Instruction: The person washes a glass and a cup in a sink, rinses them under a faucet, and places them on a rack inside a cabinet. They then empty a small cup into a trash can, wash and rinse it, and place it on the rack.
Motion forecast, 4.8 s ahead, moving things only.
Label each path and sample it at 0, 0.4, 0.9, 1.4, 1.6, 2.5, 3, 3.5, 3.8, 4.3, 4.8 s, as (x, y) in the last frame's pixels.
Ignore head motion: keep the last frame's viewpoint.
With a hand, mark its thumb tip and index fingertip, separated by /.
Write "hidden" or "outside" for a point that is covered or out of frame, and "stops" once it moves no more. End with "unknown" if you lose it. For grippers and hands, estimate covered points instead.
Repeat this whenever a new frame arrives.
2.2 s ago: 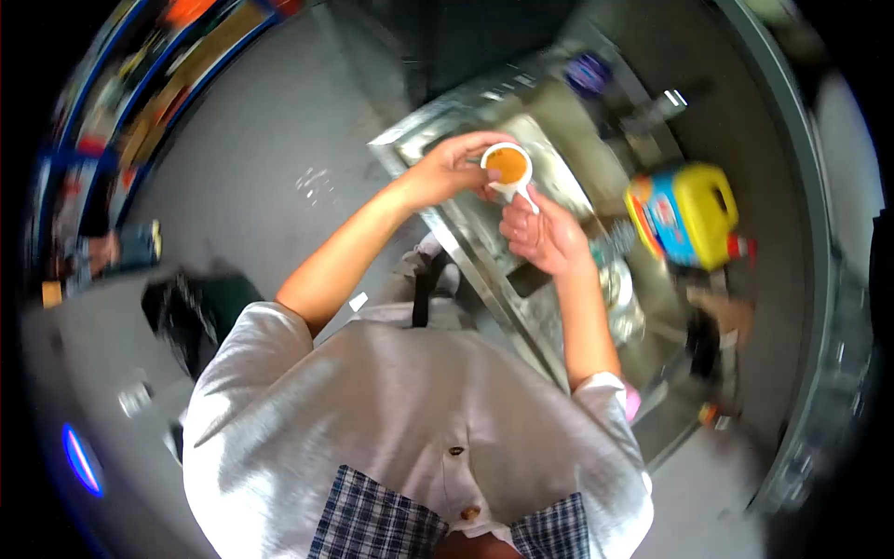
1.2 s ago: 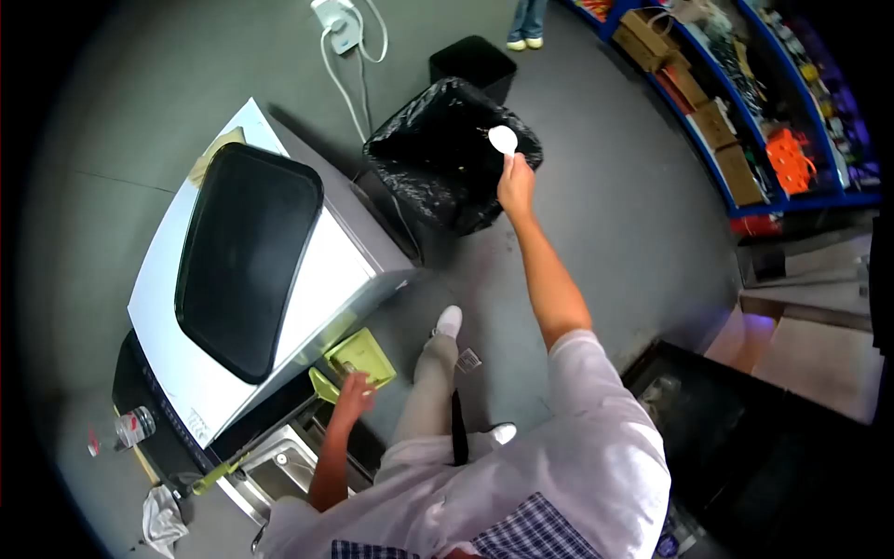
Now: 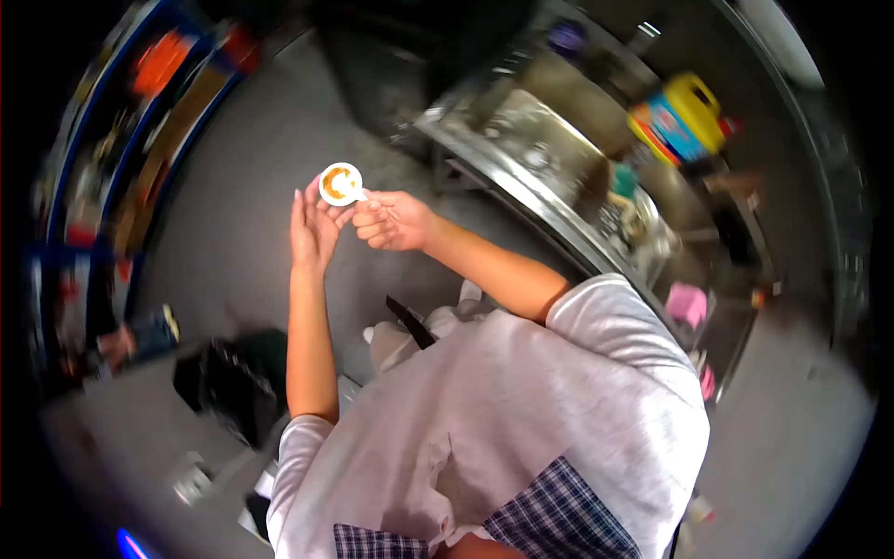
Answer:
small white cup with handle: (341, 183) (558, 141) (221, 292) (234, 380) (237, 382) (344, 173) (564, 108) (577, 104) (582, 105) stops
chrome faucet handle: (620, 63) (620, 63) (620, 63) (620, 63) (620, 63) (620, 63) (620, 63) (607, 73) (612, 86) (610, 78) (615, 69)
left hand: (298, 195)/(329, 178) (527, 133)/(545, 150) (272, 325)/(284, 317) (368, 450)/(373, 441) (347, 451)/(351, 442) (314, 159)/(353, 146) (558, 92)/(578, 106) (570, 87)/(584, 101) (577, 93)/(591, 104) (581, 90)/(597, 102) (588, 90)/(596, 99)
right hand: (363, 191)/(381, 207) (568, 156)/(555, 165) (232, 291)/(246, 294) (234, 379)/(237, 371) (237, 379)/(239, 372) (370, 180)/(385, 201) (609, 84)/(612, 83) (602, 75)/(604, 72) (616, 96)/(619, 88) (605, 80)/(610, 73) (622, 89)/(622, 88)

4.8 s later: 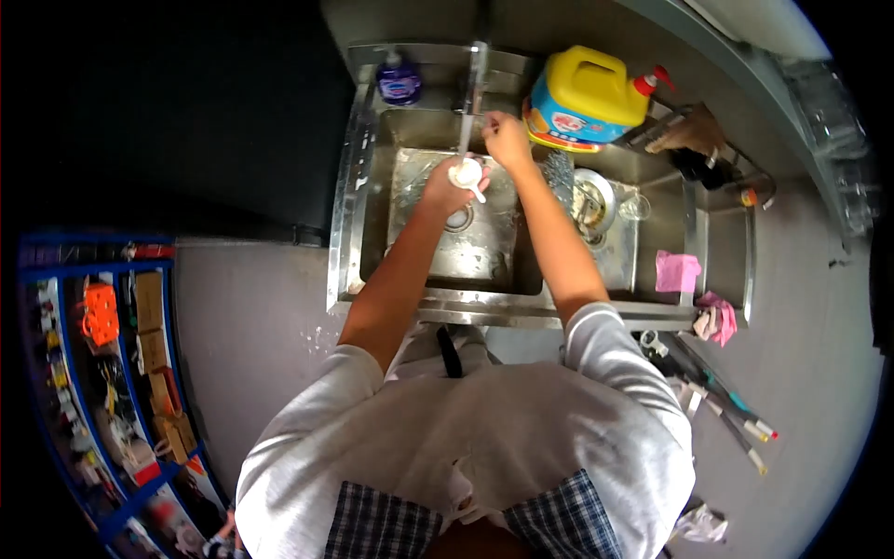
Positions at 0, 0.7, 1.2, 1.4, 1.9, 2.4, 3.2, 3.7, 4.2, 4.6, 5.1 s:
small white cup with handle: (465, 173) (476, 174) (462, 164) (461, 163) (458, 162) (455, 162) (463, 180) (461, 179) (475, 184) (488, 189) (529, 184)
steel wool scrubber: (559, 172) (558, 163) (473, 175) (470, 166) (463, 179) (478, 164) (550, 168) (505, 186) hidden hidden hidden
green and yellow sponge: (552, 218) (552, 218) (552, 218) (552, 218) (552, 218) (552, 218) (552, 218) (523, 193) (472, 154) (495, 173) (533, 171)
left hand: (457, 156)/(472, 158) (459, 162)/(475, 154) (459, 157)/(468, 155) (454, 154)/(459, 154) (449, 152)/(459, 153) (450, 152)/(462, 148) (462, 154)/(473, 163) (455, 158)/(471, 159) (464, 153)/(467, 145) (483, 166)/(494, 172) (523, 167)/(541, 176)
right hand: (493, 129)/(494, 124) (552, 174)/(568, 156) (465, 166)/(463, 167) (467, 170)/(460, 162) (465, 177)/(456, 159) (477, 167)/(481, 151) (554, 186)/(566, 163) (529, 190)/(534, 167) (472, 148)/(460, 153) (506, 172)/(494, 170) (539, 181)/(536, 167)

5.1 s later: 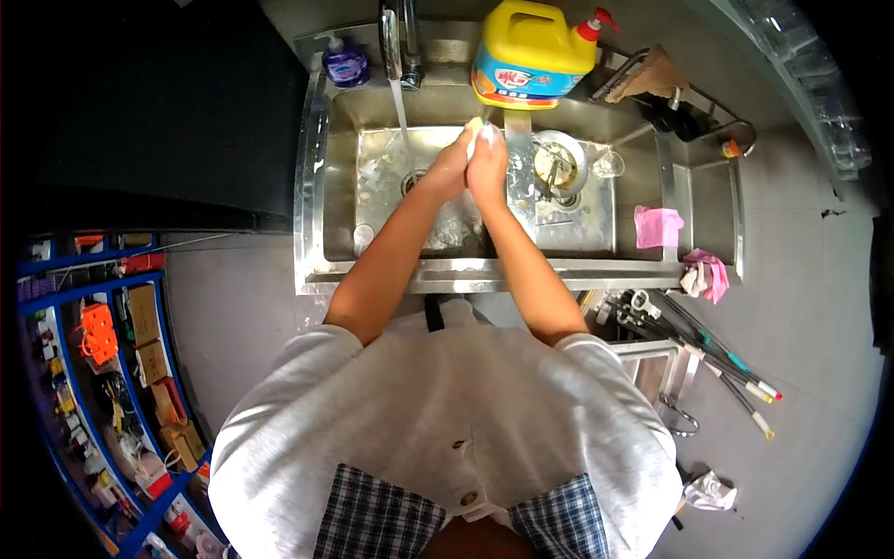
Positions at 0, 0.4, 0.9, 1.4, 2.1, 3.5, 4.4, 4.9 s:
small white cup with handle: (474, 143) (472, 123) (460, 129) (473, 139) (437, 114) (441, 133) (448, 120) (437, 129)
green and yellow sponge: (476, 129) (480, 139) (476, 129) (489, 118) (487, 122) (437, 103) (460, 128) (465, 94)
left hand: (464, 125)/(486, 133) (470, 116)/(482, 114) (464, 121)/(465, 123) (470, 126)/(475, 131) (424, 87)/(447, 98) (436, 94)/(462, 109) (454, 105)/(448, 103) (425, 104)/(449, 103)
right hand: (480, 136)/(477, 123) (487, 130)/(471, 119) (493, 114)/(475, 107) (496, 108)/(493, 115) (495, 108)/(485, 110) (451, 113)/(451, 101) (451, 127)/(446, 118) (464, 120)/(454, 96)

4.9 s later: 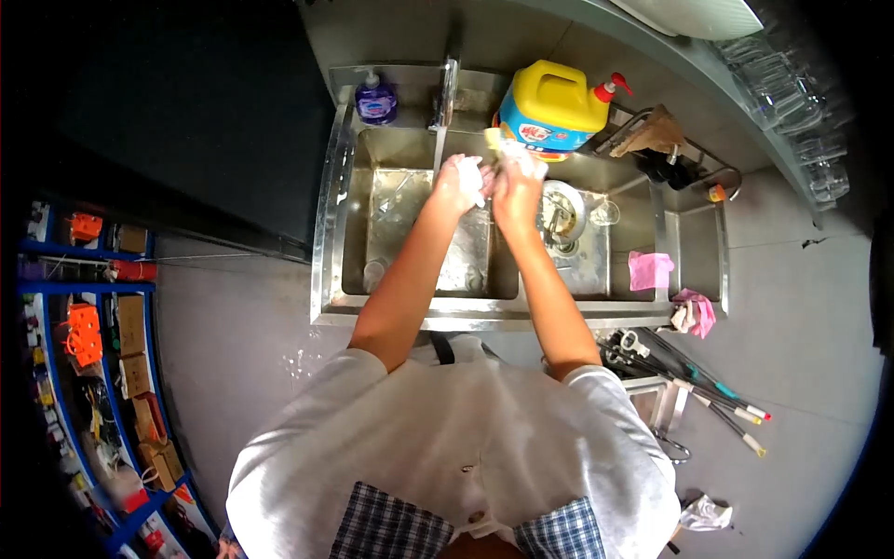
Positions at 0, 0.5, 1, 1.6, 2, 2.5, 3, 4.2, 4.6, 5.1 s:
small white cup with handle: (469, 176) (461, 177) (437, 163) (415, 160) (424, 161) (437, 168) (435, 174) (411, 136) (432, 163) (431, 151)
green and yellow sponge: (507, 148) (535, 192) (534, 216) stops
left hand: (460, 151)/(482, 152) (459, 159)/(466, 160) (428, 149)/(431, 145) (420, 162)/(413, 145) (427, 165)/(427, 153) (438, 170)/(441, 161) (430, 168)/(438, 158) (424, 141)/(431, 141) (418, 150)/(424, 149) (430, 155)/(430, 144)
right hand: (502, 171)/(496, 148) (535, 218)/(531, 197) (456, 158)/(451, 155) (435, 148)/(444, 135) (434, 164)/(434, 174) (445, 166)/(445, 170) (438, 168)/(431, 178) (416, 136)/(420, 129) (444, 167)/(456, 146) (454, 152)/(455, 165)

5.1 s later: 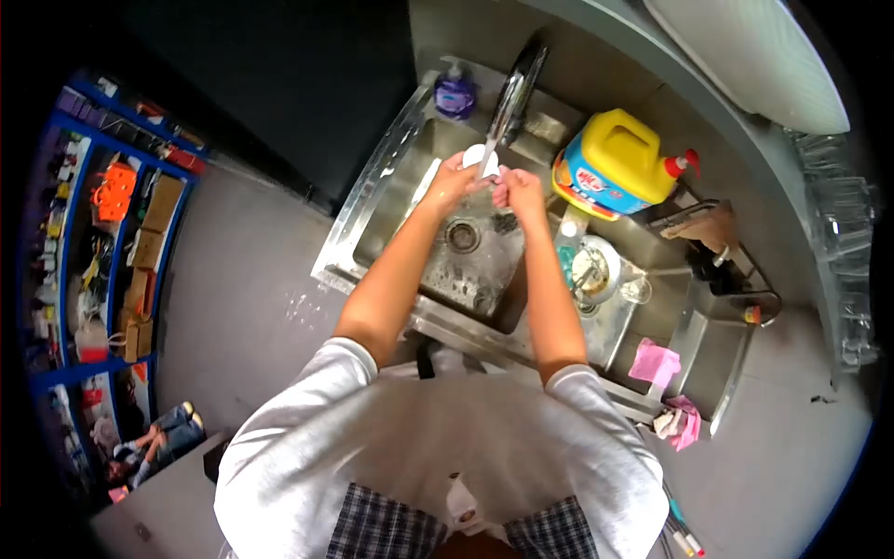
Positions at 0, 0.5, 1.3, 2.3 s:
small white cup with handle: (481, 161) (473, 187) (411, 193) (461, 241)
left hand: (478, 164)/(483, 154) (463, 168)/(474, 172) (416, 191)/(422, 175) (286, 271)/(277, 248)
right hand: (501, 170)/(498, 183) (497, 149)/(506, 150) (421, 202)/(420, 219) (456, 237)/(470, 229)

